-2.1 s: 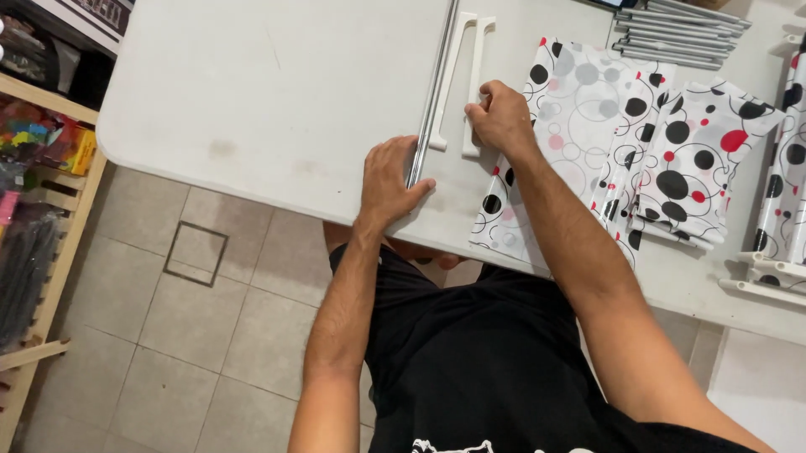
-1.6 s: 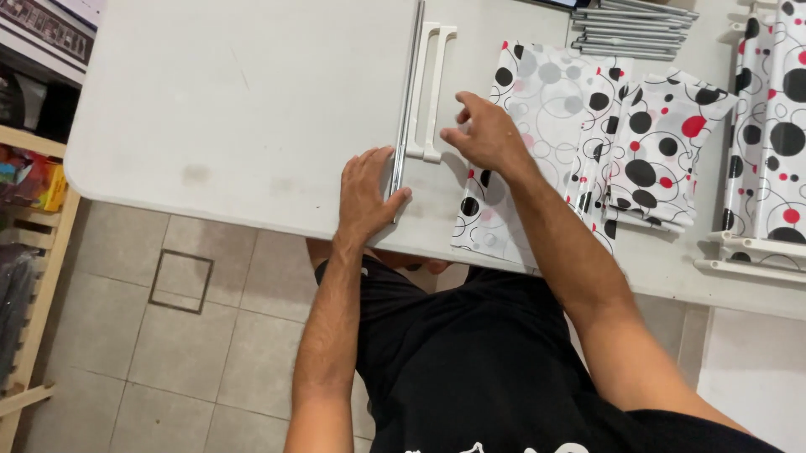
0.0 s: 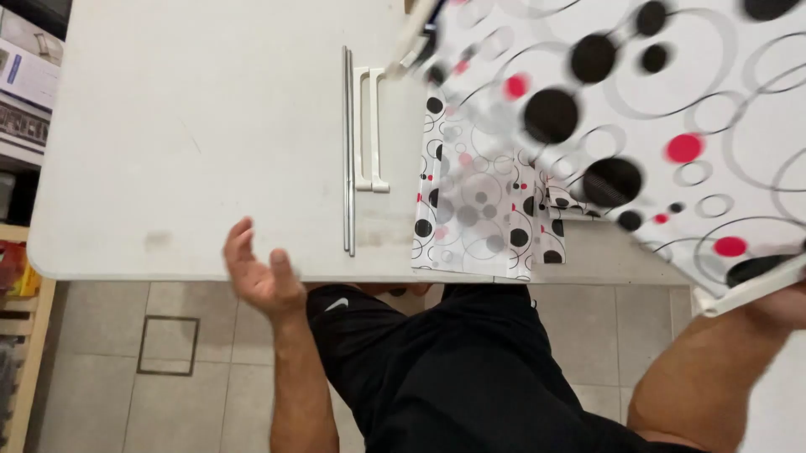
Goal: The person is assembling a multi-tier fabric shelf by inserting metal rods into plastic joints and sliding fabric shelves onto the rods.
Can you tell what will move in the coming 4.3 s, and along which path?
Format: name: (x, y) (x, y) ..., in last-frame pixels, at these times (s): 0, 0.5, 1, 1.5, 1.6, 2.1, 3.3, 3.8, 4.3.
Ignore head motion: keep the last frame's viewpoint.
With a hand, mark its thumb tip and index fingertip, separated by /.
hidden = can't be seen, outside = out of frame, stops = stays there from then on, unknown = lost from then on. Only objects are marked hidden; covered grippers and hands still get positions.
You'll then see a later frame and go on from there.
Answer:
dotted fabric shelf tier with white end bars: (630, 126) (291, 360) (235, 339) (234, 355) (231, 355) (133, 403) (93, 438) outside outside
left hand: (281, 248)/(253, 233) (307, 349)/(293, 317) (377, 308)/(366, 321) (383, 321)/(366, 336) (385, 322)/(368, 334) (381, 295)/(368, 300) (395, 322)/(381, 309) (247, 250)/(248, 291) (334, 360)/(324, 340)
right hand: (799, 259)/(776, 269) (382, 348)/(382, 336) (363, 319)/(369, 301) (361, 337)/(392, 319) (362, 337)/(397, 318) (384, 297)/(368, 270) (377, 334)/(405, 302) (387, 377)/(357, 365) (338, 334)/(311, 310)

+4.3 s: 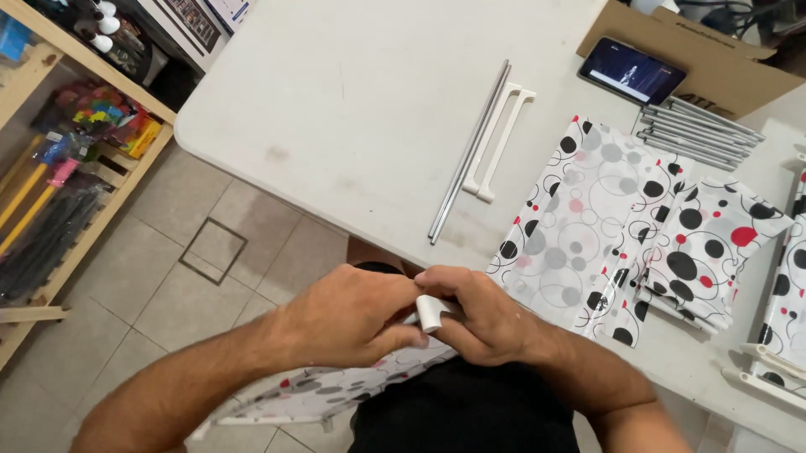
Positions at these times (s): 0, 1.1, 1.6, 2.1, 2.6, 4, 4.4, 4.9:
dotted fabric shelf tier with white end bars: (334, 384) (365, 376) (308, 318) (304, 327) (302, 320) (304, 321) (311, 331) (201, 348)
left hand: (422, 335)/(410, 313) (436, 319)/(420, 327) (456, 330)/(436, 307) (453, 336)/(433, 314) (452, 334)/(427, 313) (460, 335)/(433, 333) stops
right hand: (431, 313)/(421, 280) (426, 345)/(470, 324) (432, 335)/(464, 315) (427, 346)/(466, 320) (430, 344)/(455, 324) (449, 365)/(474, 336) (445, 363)/(474, 334) (442, 368)/(479, 333)

